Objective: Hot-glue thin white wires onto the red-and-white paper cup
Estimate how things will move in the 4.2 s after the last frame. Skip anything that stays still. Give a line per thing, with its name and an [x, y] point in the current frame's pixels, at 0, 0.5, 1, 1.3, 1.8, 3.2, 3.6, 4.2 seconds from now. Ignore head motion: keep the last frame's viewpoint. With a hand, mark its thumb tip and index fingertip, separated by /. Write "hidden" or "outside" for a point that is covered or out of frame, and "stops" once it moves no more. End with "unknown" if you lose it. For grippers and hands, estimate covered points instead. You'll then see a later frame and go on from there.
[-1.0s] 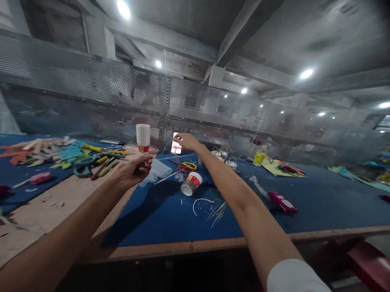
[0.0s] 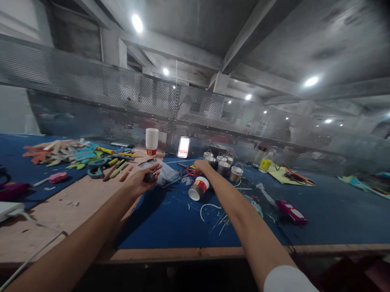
red-and-yellow scissors: [191, 171] [199, 157] [190, 184] [187, 186] [184, 180] [187, 170] stops
dark shiny plastic strip: [148, 164] [148, 164] [147, 164] [148, 164] [148, 164] [149, 163] [154, 163] [161, 162]
left hand: [158, 172]/[158, 162] [161, 169]/[158, 162] [163, 166]/[164, 159] [162, 167]/[164, 159] [165, 171]/[167, 162] [162, 169]/[163, 163] unknown
right hand: [193, 172]/[195, 168] [198, 167]/[198, 166] [180, 183]/[188, 191] [177, 190]/[184, 195] [172, 179]/[182, 185] [170, 162]/[172, 163] [196, 150]/[197, 153] [206, 152]/[206, 155]

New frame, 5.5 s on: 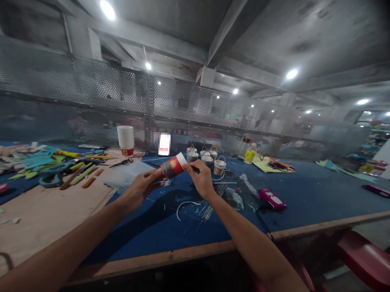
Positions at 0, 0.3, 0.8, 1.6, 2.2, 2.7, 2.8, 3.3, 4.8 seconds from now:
thin pale wire strip: [188, 165] [186, 166] [183, 167] [183, 169] [182, 170] [170, 176] stops
left hand: [165, 170]/[166, 174] [165, 171]/[165, 170] [166, 175]/[164, 170] [158, 166]/[151, 166] [168, 174]/[166, 166] [166, 174]/[160, 167] [167, 175]/[160, 167] [171, 180]/[168, 172] [172, 180]/[174, 177]
right hand: [185, 164]/[185, 169] [186, 164]/[186, 169] [184, 165]/[185, 173] [183, 167]/[185, 175] [182, 168]/[183, 175] [180, 169]/[179, 168] [176, 173]/[175, 174] [176, 173]/[176, 175] [173, 177]/[175, 178]

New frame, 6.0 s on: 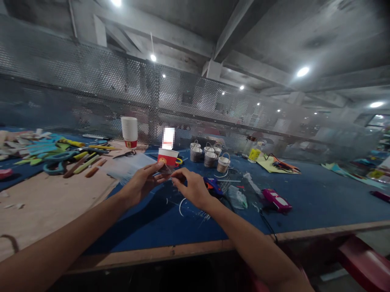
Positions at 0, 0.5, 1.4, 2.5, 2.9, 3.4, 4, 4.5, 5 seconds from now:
red-and-white paper cup: [166, 162] [160, 156] [161, 155] [170, 162] stops
blue hot glue gun: [213, 186] [213, 186] [218, 162] [197, 173] [192, 177] [190, 179] stops
left hand: [167, 164]/[168, 165] [160, 161]/[163, 157] [160, 159]/[165, 157] [164, 164]/[173, 164] [166, 165]/[173, 166] stops
right hand: [173, 180]/[172, 177] [213, 169]/[213, 170] [217, 162]/[215, 168] [188, 181]/[190, 184] [187, 187]/[190, 187] stops

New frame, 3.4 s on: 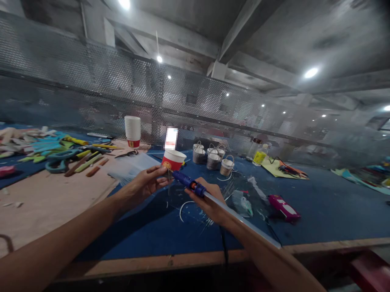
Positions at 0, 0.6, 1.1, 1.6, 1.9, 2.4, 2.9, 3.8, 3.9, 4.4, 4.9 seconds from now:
red-and-white paper cup: [172, 164] [172, 163] [172, 163] [172, 164] [171, 163] [171, 163] [170, 162] [169, 160] stops
blue hot glue gun: [192, 184] [191, 185] [192, 185] [192, 185] [193, 185] [194, 184] [195, 183] [197, 181] [197, 181] [200, 178] [209, 173]
left hand: [169, 169]/[172, 167] [170, 167]/[174, 168] [169, 167]/[175, 168] [169, 168]/[172, 167] [169, 167]/[174, 167] [167, 166]/[175, 167] [165, 166]/[174, 165] [164, 163]/[172, 163] stops
right hand: [188, 194]/[192, 192] [188, 193]/[192, 192] [188, 192]/[194, 194] [188, 193]/[194, 193] [189, 192]/[195, 193] [190, 191]/[196, 193] [191, 190]/[197, 193] [192, 189]/[199, 193] [192, 188]/[199, 192] [192, 184]/[198, 190] [204, 174]/[210, 184]

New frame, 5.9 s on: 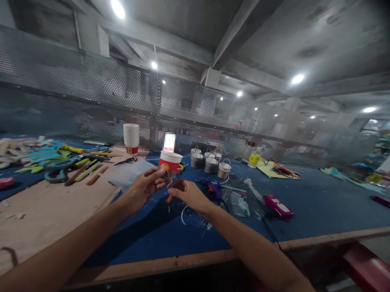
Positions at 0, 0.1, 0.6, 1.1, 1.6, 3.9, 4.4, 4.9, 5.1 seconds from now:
red-and-white paper cup: [169, 165] [169, 165] [170, 166] [172, 168] [174, 170] [177, 169] [177, 170] [169, 166] [169, 165]
thin pale wire strip: [169, 188] [172, 184] [180, 177] [182, 176] [183, 178] [180, 178] [179, 179] hidden hidden
left hand: [167, 170]/[168, 170] [167, 170]/[169, 170] [167, 170]/[175, 169] [168, 171]/[177, 169] [168, 173]/[178, 171] [172, 176]/[179, 175] [172, 176]/[178, 177] [167, 172]/[169, 171] [166, 174]/[164, 173]
right hand: [165, 189]/[169, 188] [172, 182]/[174, 186] [184, 174]/[183, 180] [185, 175]/[185, 181] [184, 176]/[184, 181] [182, 176]/[182, 182] [181, 178]/[181, 182] [190, 179]/[189, 178] [209, 182]/[215, 183]

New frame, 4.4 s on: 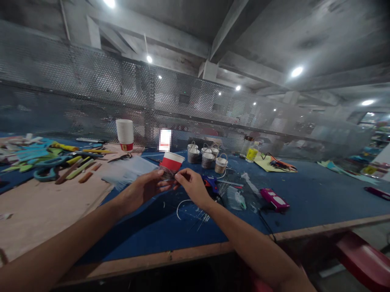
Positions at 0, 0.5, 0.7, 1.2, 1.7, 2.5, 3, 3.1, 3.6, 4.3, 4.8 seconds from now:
red-and-white paper cup: [171, 166] [163, 162] [163, 161] [164, 162] [164, 163] [169, 166] stops
blue hot glue gun: [210, 183] [204, 180] [202, 180] [206, 180] [208, 165] [202, 171] [194, 181] stops
left hand: [166, 172]/[172, 173] [161, 168]/[163, 167] [160, 170]/[158, 169] [161, 170]/[161, 169] [161, 171]/[163, 169] [165, 173]/[170, 170] [168, 176]/[170, 172] [168, 176]/[169, 173] [170, 177]/[168, 173] stops
right hand: [175, 174]/[176, 178] [185, 175]/[184, 174] [205, 178]/[211, 179] [207, 181]/[214, 187] [211, 164]/[206, 169] [194, 181]/[192, 183] [189, 191]/[193, 189] [189, 190]/[193, 188] [190, 191]/[192, 190] [192, 190]/[195, 190] [192, 189]/[195, 190]

